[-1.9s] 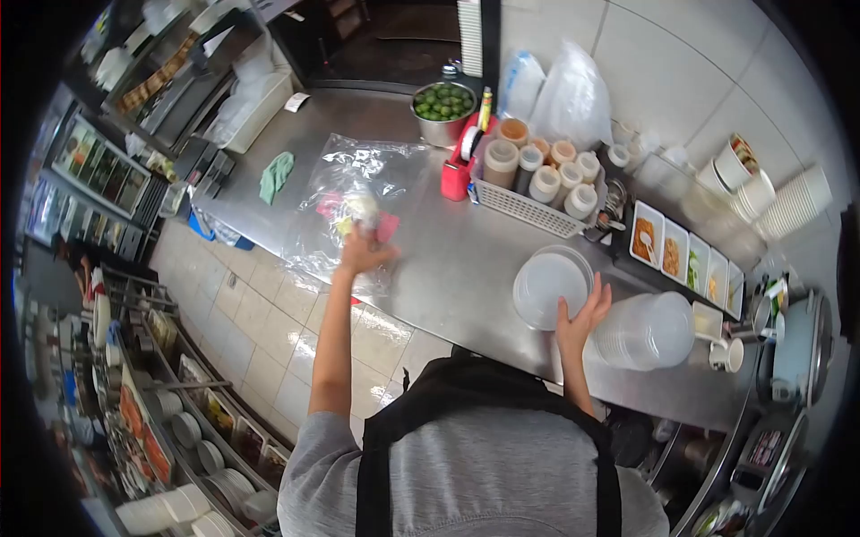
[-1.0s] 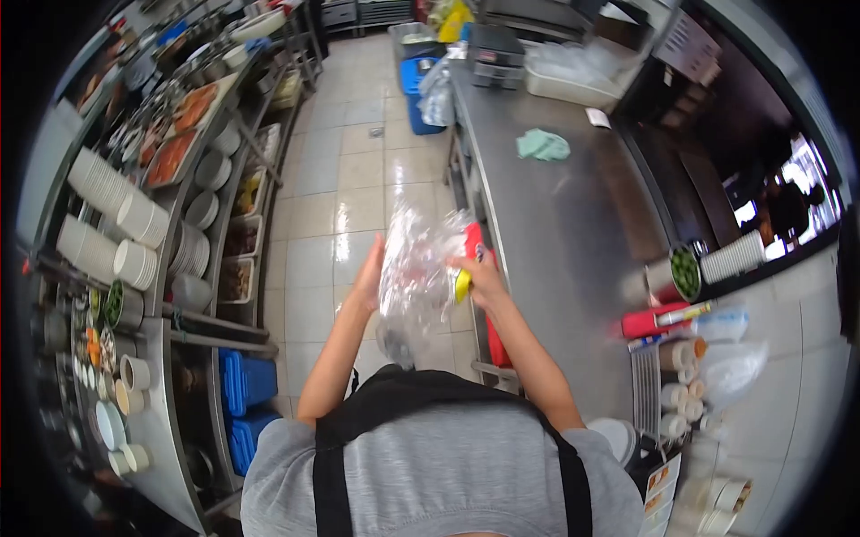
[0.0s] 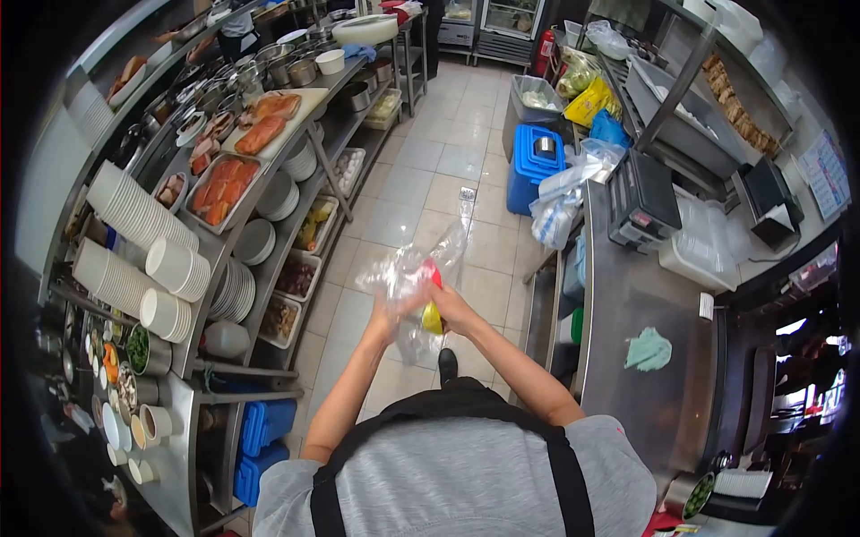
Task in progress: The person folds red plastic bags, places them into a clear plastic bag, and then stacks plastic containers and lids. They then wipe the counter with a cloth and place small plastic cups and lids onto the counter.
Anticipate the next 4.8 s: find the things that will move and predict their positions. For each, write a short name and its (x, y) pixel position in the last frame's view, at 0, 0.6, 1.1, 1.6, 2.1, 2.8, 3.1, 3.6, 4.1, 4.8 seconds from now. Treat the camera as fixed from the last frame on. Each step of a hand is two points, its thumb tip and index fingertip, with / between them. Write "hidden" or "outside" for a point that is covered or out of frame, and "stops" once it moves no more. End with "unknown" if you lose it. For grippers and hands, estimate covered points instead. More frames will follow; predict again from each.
clear plastic bag with red and yellow print: (417, 289) (428, 167) (447, 107) (520, 106) (533, 87) hidden hidden hidden hidden hidden
left hand: (422, 296)/(415, 277) (411, 166)/(408, 166) (426, 96)/(438, 99) (516, 107)/(516, 116) (528, 77)/(535, 79) (545, 117)/(551, 119) (556, 131)/(562, 135) (537, 146)/(543, 151) (503, 234)/(502, 241) (490, 379)/(490, 380)
right hand: (420, 281)/(412, 278) (472, 146)/(463, 154) (464, 126)/(461, 129) (519, 103)/(530, 97) (539, 89)/(530, 96) (493, 147)/(497, 156) (460, 143)/(461, 153) (430, 175)/(425, 182) (468, 250)/(470, 261) (361, 314)/(364, 311)

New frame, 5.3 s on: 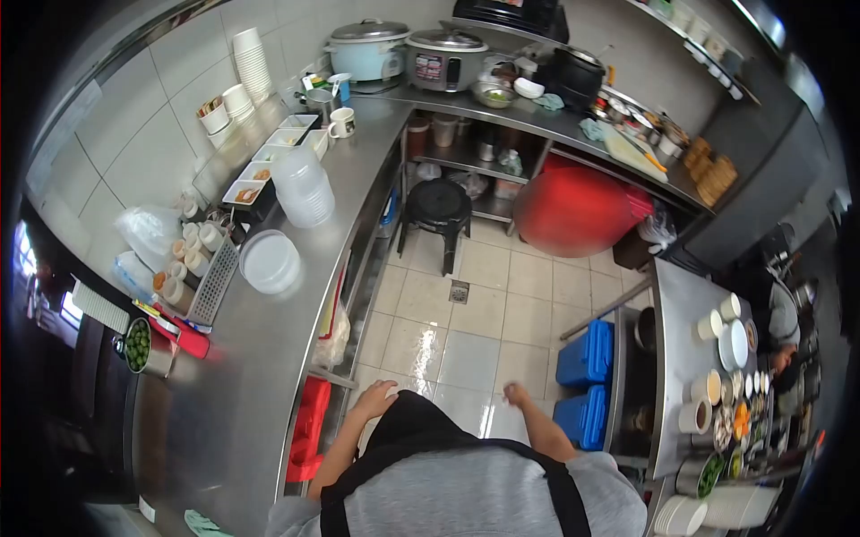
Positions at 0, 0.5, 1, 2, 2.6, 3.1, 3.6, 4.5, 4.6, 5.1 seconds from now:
tall stack of white paper bowls: (254, 74) (254, 74) (254, 74) (254, 74) (254, 74) (254, 74) (252, 69) (259, 35) (264, 33) (344, 32)
left hand: (397, 397)/(395, 383) (372, 219)/(367, 205) (351, 123)/(351, 119) (328, 70)/(324, 76) (308, 100)/(310, 104) (312, 77)/(310, 86) (271, 76)/(256, 91) (270, 44)/(253, 46) (273, 37)/(255, 39) outside
right hand: (501, 391)/(501, 393) (443, 261)/(444, 266) (367, 81)/(366, 81) (342, 95)/(345, 84) (346, 93)/(348, 85) (358, 95)/(356, 91) (273, 73)/(269, 63) (265, 35)/(268, 22) (269, 26)/(273, 14) outside

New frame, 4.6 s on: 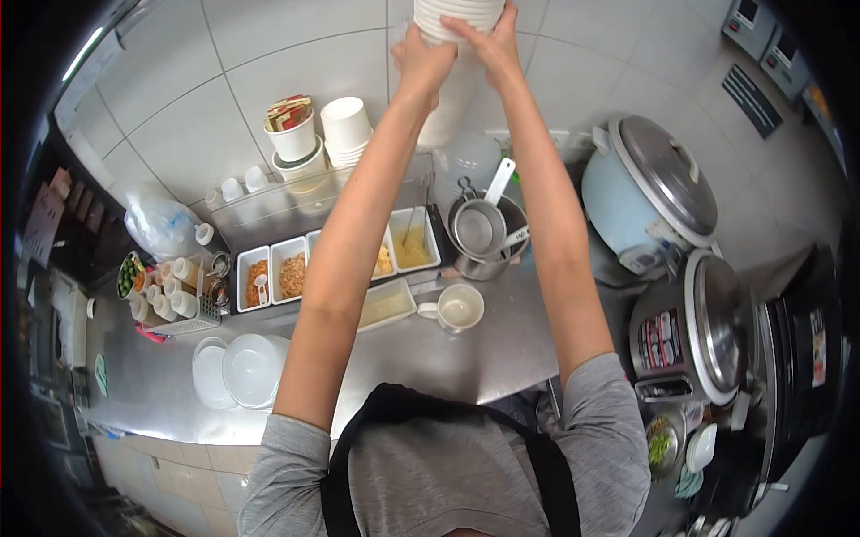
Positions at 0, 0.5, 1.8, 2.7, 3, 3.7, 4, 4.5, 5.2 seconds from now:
tall stack of white paper bowls: (454, 27) (588, 207) (634, 268) (643, 271) (641, 273) (660, 306) (673, 360) (674, 320) (478, 28)
left hand: (454, 52)/(426, 28) (731, 167)/(718, 93) (536, 318)/(541, 303) (556, 293)/(558, 291) (549, 304)/(539, 300) (548, 299)/(544, 319) (556, 295)/(570, 304) (504, 223)/(540, 234) (409, 87)/(427, 97)
right hand: (447, 20)/outside (741, 116)/(763, 118) (605, 328)/(624, 309) (630, 334)/(619, 315) (617, 337)/(627, 317) (756, 310)/(765, 313) (771, 421)/(774, 417) (810, 416)/(825, 389) outside

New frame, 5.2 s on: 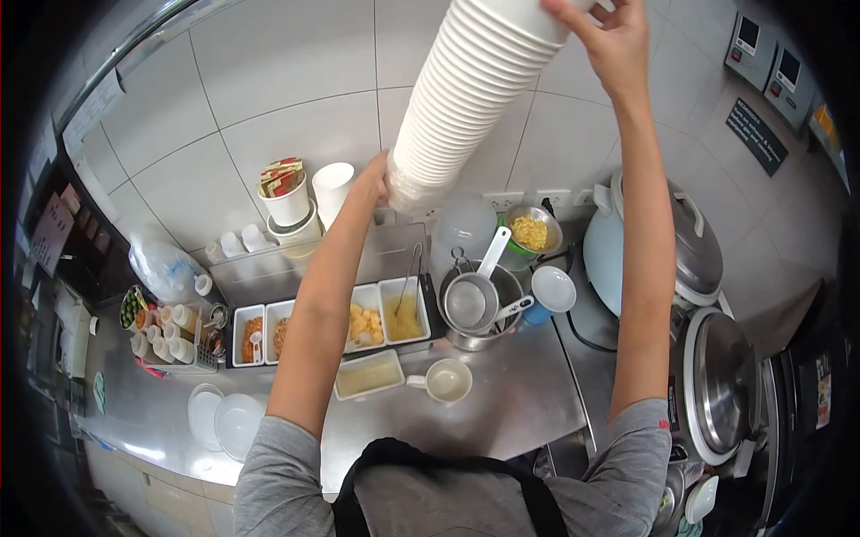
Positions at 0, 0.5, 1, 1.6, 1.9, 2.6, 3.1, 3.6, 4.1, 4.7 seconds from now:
tall stack of white paper bowls: (468, 91) (432, 119) (415, 136) (404, 156) stops
left hand: (403, 152)/(422, 162) (385, 184)/(402, 188) (396, 243)/(390, 237) (396, 244)/(393, 226) (431, 238)/(423, 227) (443, 277)/(442, 271) (437, 295)/(432, 295) (434, 358)/(435, 352) (443, 358)/(441, 350) (441, 362)/(439, 360)
right hand: outside (460, 10)/outside (422, 32)/(464, 16) (409, 98)/(433, 63) (458, 168)/(479, 134) (451, 245)/(458, 196) (509, 230)/(512, 230) (510, 338)/(514, 330) (511, 330)/(513, 327) (499, 353)/(513, 337)

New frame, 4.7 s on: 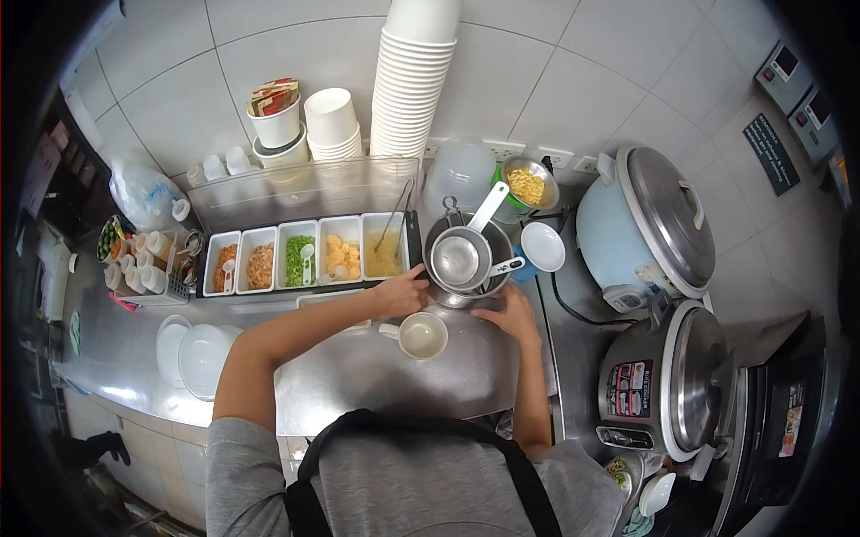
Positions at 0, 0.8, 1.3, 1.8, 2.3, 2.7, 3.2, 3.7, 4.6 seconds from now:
short stack of clear plastic tubs: (460, 177) (452, 179) (470, 165) (486, 151) (496, 147) (585, 122) (248, 159) (129, 379) (120, 334)
left hand: (418, 306)/(416, 304) (408, 290)/(412, 290) (441, 158)/(453, 167) (448, 144)/(458, 156) (452, 140)/(459, 146) (526, 105)/(498, 62) (150, 454)/(57, 387) (116, 466)/(57, 386) unknown
right hand: (479, 305)/(496, 291) (435, 183)/(457, 137) (463, 158)/(488, 112) (482, 153)/(509, 105) (502, 144)/(537, 98) (618, 177)/(643, 150) (492, 328)/(377, 209) (144, 410)/(147, 351) (175, 430)/(168, 358)

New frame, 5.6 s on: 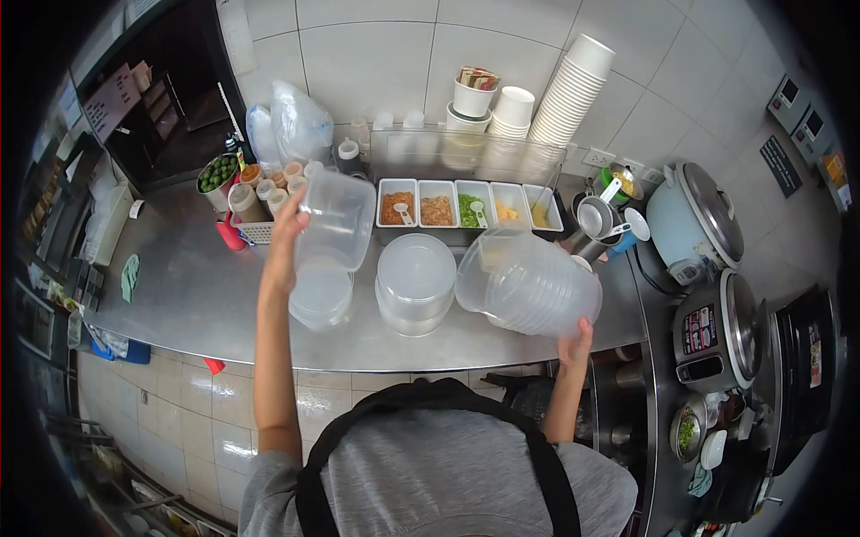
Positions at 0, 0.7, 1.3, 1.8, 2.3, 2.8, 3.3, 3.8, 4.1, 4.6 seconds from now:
short stack of clear plastic tubs: (529, 285) (426, 240) (391, 232) (398, 240) stops
single clear plastic tub: (335, 222) (317, 271) (284, 302) (309, 356) (331, 405) (333, 413) (335, 403) (332, 407) (331, 404) (346, 409)
left hand: (304, 216)/(305, 186) (291, 267)/(292, 249) (236, 315)/(260, 283) (267, 391)/(230, 370) (319, 423)/(297, 365) (316, 405)/(302, 357) (322, 403)/(316, 357) (322, 416)/(311, 358) (326, 425)/(302, 361) (310, 427)/(300, 371)
right hand: (586, 317)/(587, 283) (425, 275)/(399, 192) (342, 321)/(333, 220) (331, 327)/(312, 322) (295, 338)/(322, 348) (290, 344)/(308, 362) (313, 341)/(321, 357) (306, 347)/(319, 362) (296, 343)/(312, 356) (302, 356)/(319, 363)

